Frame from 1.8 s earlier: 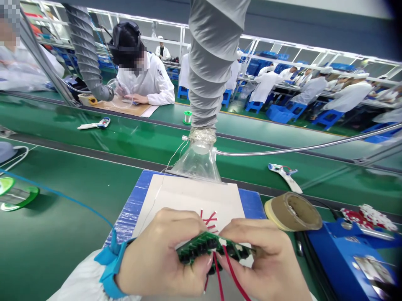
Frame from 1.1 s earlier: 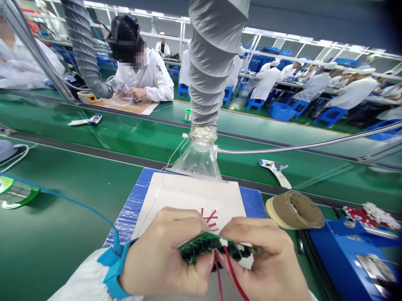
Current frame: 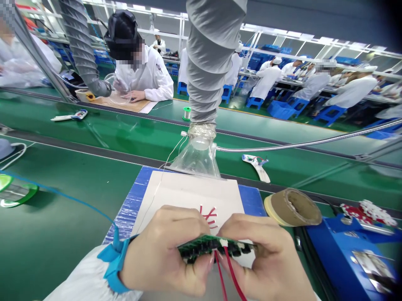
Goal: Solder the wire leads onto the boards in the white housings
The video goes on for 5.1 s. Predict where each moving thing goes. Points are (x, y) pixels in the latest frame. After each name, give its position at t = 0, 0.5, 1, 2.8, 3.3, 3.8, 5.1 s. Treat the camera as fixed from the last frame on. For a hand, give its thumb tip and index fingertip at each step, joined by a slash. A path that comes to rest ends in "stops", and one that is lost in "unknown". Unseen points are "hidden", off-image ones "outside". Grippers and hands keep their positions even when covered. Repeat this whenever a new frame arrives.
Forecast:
green circuit board panel: (212, 247) (212, 249) (195, 236) (218, 257) (217, 264) (211, 247) (177, 208)
left hand: (210, 251)/(215, 253) (210, 251)/(216, 255) (187, 226)/(182, 236) (210, 263)/(225, 252) (211, 291)/(221, 261) (201, 254)/(214, 247) (173, 195)/(174, 203)
right hand: (218, 247)/(220, 259) (221, 257)/(221, 246) (262, 269)/(258, 265) unknown

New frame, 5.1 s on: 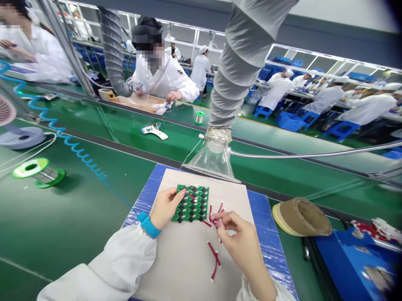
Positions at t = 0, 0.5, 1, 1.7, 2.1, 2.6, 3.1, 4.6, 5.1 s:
green circuit board panel: (191, 204) (191, 207) (192, 202) (191, 201) (184, 213) (183, 213) (190, 202) (195, 204) (194, 205)
red wire lead with white plugs: (217, 222) (211, 220) (209, 217) (202, 209) (197, 211) (196, 211) (199, 214) stops
left hand: (188, 191)/(187, 199) (184, 194)/(185, 202) (179, 206)/(188, 204) (185, 206)/(192, 204) (184, 200)/(187, 194) (183, 198)/(191, 188) (183, 210)/(195, 190) (190, 220)/(201, 196) (190, 220)/(202, 196)
right hand: (220, 222)/(224, 231) (211, 213)/(214, 204) (207, 208)/(208, 202) (196, 196)/(197, 205) (195, 198)/(198, 208) (193, 196)/(192, 206) (194, 197)/(195, 209) (196, 202)/(198, 213) unknown

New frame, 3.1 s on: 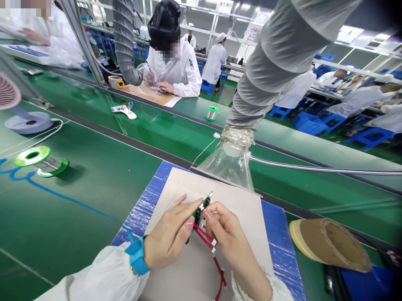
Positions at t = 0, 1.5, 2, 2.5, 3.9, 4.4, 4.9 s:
green circuit board panel: (200, 214) (205, 216) (204, 217) (199, 215) (194, 207) (197, 211) (198, 215)
red wire lead with white plugs: (209, 229) (211, 232) (209, 231) (207, 230) (207, 213) (208, 220) (210, 216)
red wire lead with white plugs: hidden hidden hidden hidden (216, 219) (219, 215) (221, 212)
left hand: (191, 222)/(206, 201) (198, 234)/(213, 208) (198, 235)/(214, 209) (192, 219)/(208, 201) (189, 219)/(202, 196) (189, 223)/(205, 201) (203, 215)/(221, 196)
right hand: (205, 209)/(204, 221) (208, 217)/(207, 226) unknown

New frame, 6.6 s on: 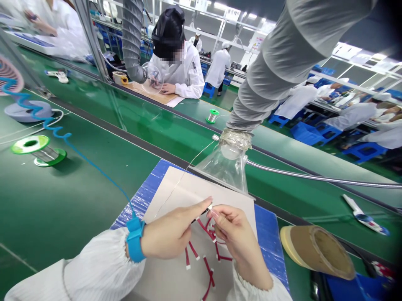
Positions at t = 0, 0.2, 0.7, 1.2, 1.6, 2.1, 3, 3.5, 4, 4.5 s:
green circuit board panel: (200, 216) (202, 216) (203, 213) hidden hidden hidden (185, 207) (185, 207) (184, 208) (190, 217)
red wire lead with white plugs: (206, 229) (205, 232) (206, 230) (206, 230) (203, 233) (203, 231) (196, 206) (197, 207) (198, 207) (200, 211)
red wire lead with white plugs: (215, 217) (216, 220) (215, 216) (215, 217) (215, 220) (215, 220) (206, 197) (206, 197) (206, 196) (212, 202)
red wire lead with white plugs: hidden hidden hidden hidden hidden hidden (219, 225) (221, 225) (218, 211) (213, 215)
left hand: (187, 231)/(213, 199) (185, 233)/(214, 203) (186, 231)/(213, 200) (186, 234)/(213, 202) (184, 233)/(214, 205) (184, 232)/(214, 203) (180, 209)/(202, 185) (179, 210)/(200, 186) (180, 211)/(201, 186) (185, 221)/(205, 191)
right hand: (212, 211)/(208, 218) (212, 215)/(209, 220) (211, 212)/(207, 219) (211, 212)/(207, 219) (211, 216)/(208, 220) (209, 211)/(205, 218) (214, 228)/(212, 227) (219, 226)/(212, 226) (220, 210)/(209, 214) (209, 205)/(205, 213)

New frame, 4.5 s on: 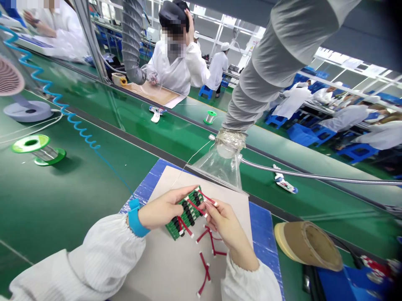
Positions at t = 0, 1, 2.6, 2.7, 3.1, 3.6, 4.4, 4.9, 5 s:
red wire lead with white plugs: (197, 207) (199, 215) (200, 220) (199, 220) (201, 220) (201, 221) (201, 224) (200, 220) (200, 220)
red wire lead with white plugs: (208, 198) (211, 206) (213, 211) (212, 211) (213, 210) (213, 212) (214, 215) (213, 210) (212, 208)
red wire lead with white plugs: (209, 211) (208, 215) hidden hidden hidden hidden hidden (208, 221) (209, 220)
left hand: (182, 217)/(202, 188) (186, 223)/(205, 215) (187, 224)/(206, 217) (186, 224)/(206, 216) (185, 222)/(206, 216) (186, 220)/(207, 214) (184, 224)/(212, 207) (185, 225)/(208, 210) (185, 225)/(209, 204)

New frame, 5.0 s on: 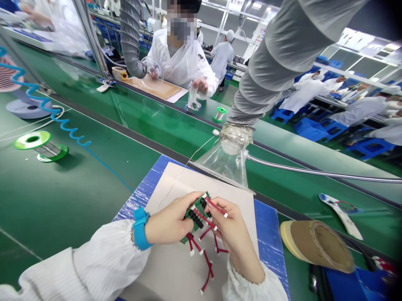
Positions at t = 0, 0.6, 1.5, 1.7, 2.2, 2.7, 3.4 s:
green circuit board panel: (197, 214) (198, 213) (198, 214) (197, 213) (197, 215) (197, 217) (198, 225)
red wire lead with white plugs: (203, 218) (206, 223) (205, 227) (205, 225) (205, 227) (204, 232) (196, 254)
red wire lead with white plugs: (216, 207) (218, 211) (219, 218) (217, 214) (218, 218) (219, 222) (217, 258)
red wire lead with white plugs: (212, 219) (212, 221) (211, 223) (210, 223) (209, 223) (209, 227) (227, 252)
left hand: (188, 223)/(213, 202) (188, 225)/(213, 201) (187, 230)/(215, 206) (189, 230)/(214, 203) (187, 231)/(213, 208) (186, 233)/(216, 213) (180, 237)/(225, 218)
right hand: (205, 203)/(207, 214) (203, 206)/(207, 214) (209, 206)/(208, 218) (208, 204)/(206, 216) (208, 207)/(207, 218) (207, 211)/(208, 221) (232, 229)/(229, 213)

